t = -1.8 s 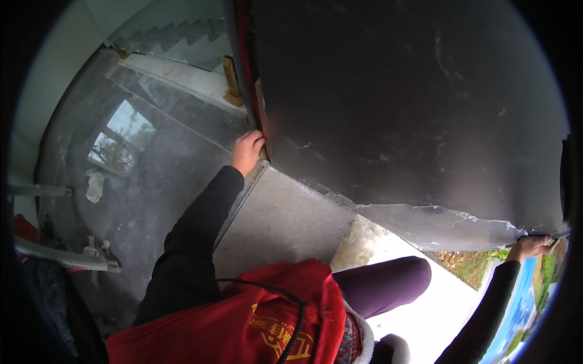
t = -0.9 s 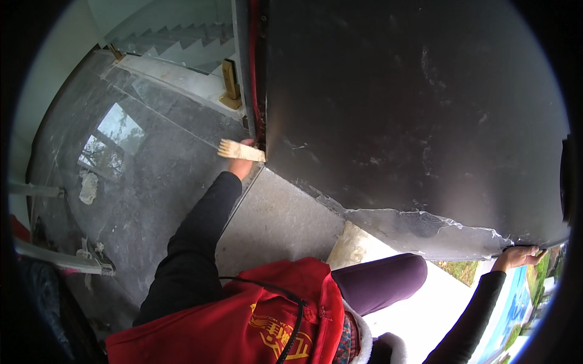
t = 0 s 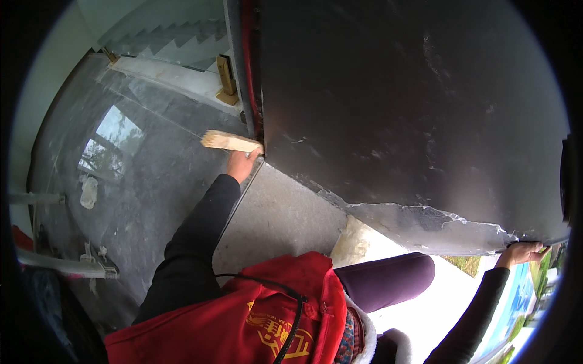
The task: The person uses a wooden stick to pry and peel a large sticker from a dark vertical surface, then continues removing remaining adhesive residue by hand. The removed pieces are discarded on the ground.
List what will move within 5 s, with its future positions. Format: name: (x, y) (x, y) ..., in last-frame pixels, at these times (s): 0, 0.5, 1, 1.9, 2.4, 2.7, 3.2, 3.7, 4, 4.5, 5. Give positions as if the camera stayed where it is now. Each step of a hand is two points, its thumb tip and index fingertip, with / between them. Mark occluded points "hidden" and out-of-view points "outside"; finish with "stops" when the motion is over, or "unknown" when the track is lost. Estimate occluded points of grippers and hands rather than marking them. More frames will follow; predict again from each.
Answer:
short wooden stick: (232, 143) (262, 108) (260, 113) (260, 112) (260, 109) (250, 108) (254, 111) (231, 154) (250, 108) (255, 104) (251, 97)
left hand: (259, 149)/(254, 146) (266, 128)/(266, 123) (263, 130)/(263, 130) (265, 145)/(250, 142) (267, 144)/(258, 136) (261, 148)/(249, 141) (257, 154)/(252, 148) (254, 146)/(253, 140) (259, 140)/(253, 129) (258, 127)/(258, 123) (256, 124)/(255, 124)
right hand: (544, 243)/(548, 243) (544, 239)/(549, 243) (544, 248)/(548, 250) (545, 247)/(549, 250) (546, 250)/(550, 253) (545, 251)/(550, 253) (543, 247)/(546, 251) (543, 251)/(547, 253) stops

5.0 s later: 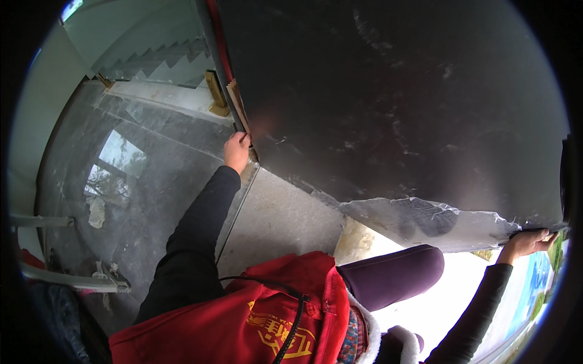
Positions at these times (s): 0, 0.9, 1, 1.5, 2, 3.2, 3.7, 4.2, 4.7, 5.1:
short wooden stick: (240, 109) (238, 112) (238, 112) (239, 111) (243, 112) (232, 112) (226, 125) (216, 142) (228, 119) (239, 100)
dark metal door: (396, 114) (403, 125) (404, 127) (406, 126) (408, 125) (399, 136) (400, 138) (399, 139) (399, 137) (401, 134)
left hand: (247, 134)/(247, 134) (243, 134)/(244, 135) (244, 134)/(244, 134) (240, 125)/(241, 119) (241, 105)/(243, 107) (250, 146)/(243, 142) (249, 145)/(244, 140) (250, 153)/(247, 142) (250, 137)/(250, 132) (242, 136)/(242, 133)
right hand: (548, 228)/(554, 232) (544, 259)/(545, 257) (543, 263)/(545, 261) (539, 266)/(543, 266) (538, 266)/(543, 265) (541, 273)/(545, 271) stops

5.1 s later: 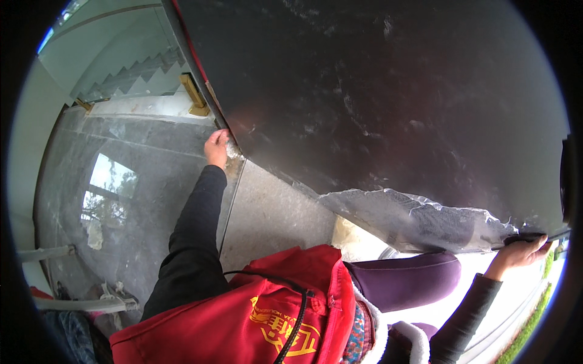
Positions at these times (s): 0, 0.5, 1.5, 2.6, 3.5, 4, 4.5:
short wooden stick: (216, 101) (195, 138) (187, 172) (499, 220) (451, 141) (404, 184) (434, 185)
long wooden slat: hidden hidden hidden hidden (443, 268) (447, 281) (428, 289)
dark metal door: (381, 111) (380, 111) (375, 117) (451, 77) (454, 159) (451, 171) (457, 107)
left hand: (224, 136)/(224, 133) (210, 143)/(210, 143) (195, 173)/(189, 164) (459, 225)/(478, 199) (450, 172)/(465, 150) (468, 180)/(461, 142) (429, 185)/(440, 178)
right hand: (545, 237)/(549, 233) (546, 236)/(549, 234) (549, 237)/(552, 237) (523, 152)/(541, 163) (402, 250)/(406, 250) (398, 249)/(402, 252) (451, 209)/(458, 197)

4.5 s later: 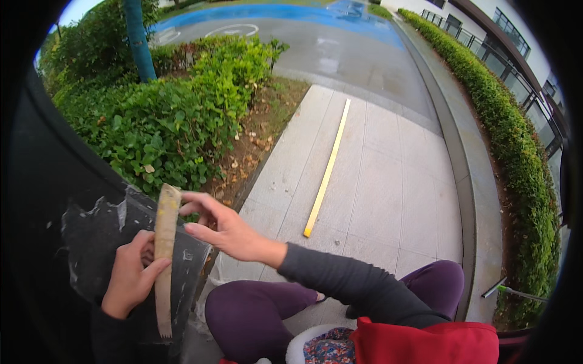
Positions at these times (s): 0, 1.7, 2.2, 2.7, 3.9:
short wooden stick: (165, 259) (288, 307) (297, 346) (292, 341) (292, 341)
right hand: (197, 223)/(188, 201) (305, 298)/(296, 296) (306, 337)/(299, 339) (390, 296)/(388, 295) (416, 304)/(418, 306)

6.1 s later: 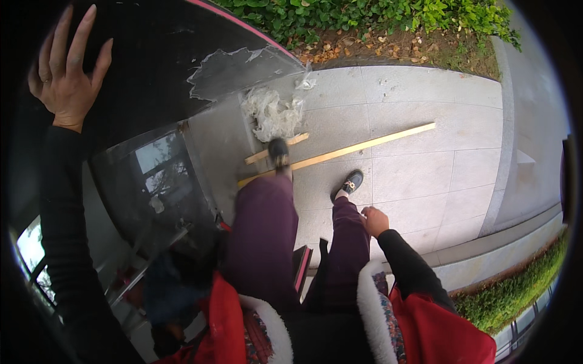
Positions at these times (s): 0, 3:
dark metal door: (132, 73) (143, 81)
left hand: (105, 37)/(90, 15) (62, 75)/(46, 65)
right hand: (360, 215)/(364, 214) (402, 152)/(387, 148)

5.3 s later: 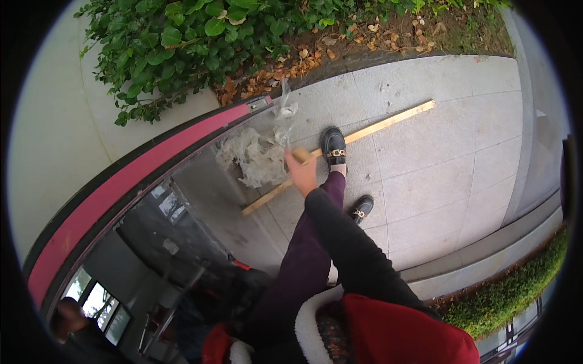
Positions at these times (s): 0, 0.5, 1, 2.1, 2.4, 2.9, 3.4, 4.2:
short wooden stick: (270, 196) (270, 196) (270, 196) (270, 196) (270, 196) (275, 162) (162, 161) (113, 182)
broken piece of wooden slat: (300, 157) (347, 164) (319, 174) (134, 233) (117, 226) (117, 212) (78, 207) (90, 178)
dark metal door: hidden hidden (108, 206) (66, 189) (103, 154) (132, 132) (66, 238) (78, 117)
right hand: (285, 152)/(289, 155) (373, 149)/(361, 152) (349, 144)/(334, 155) (131, 252)/(123, 239) (185, 210)/(185, 197) (279, 167)/(276, 157) (230, 181)/(223, 157) unknown

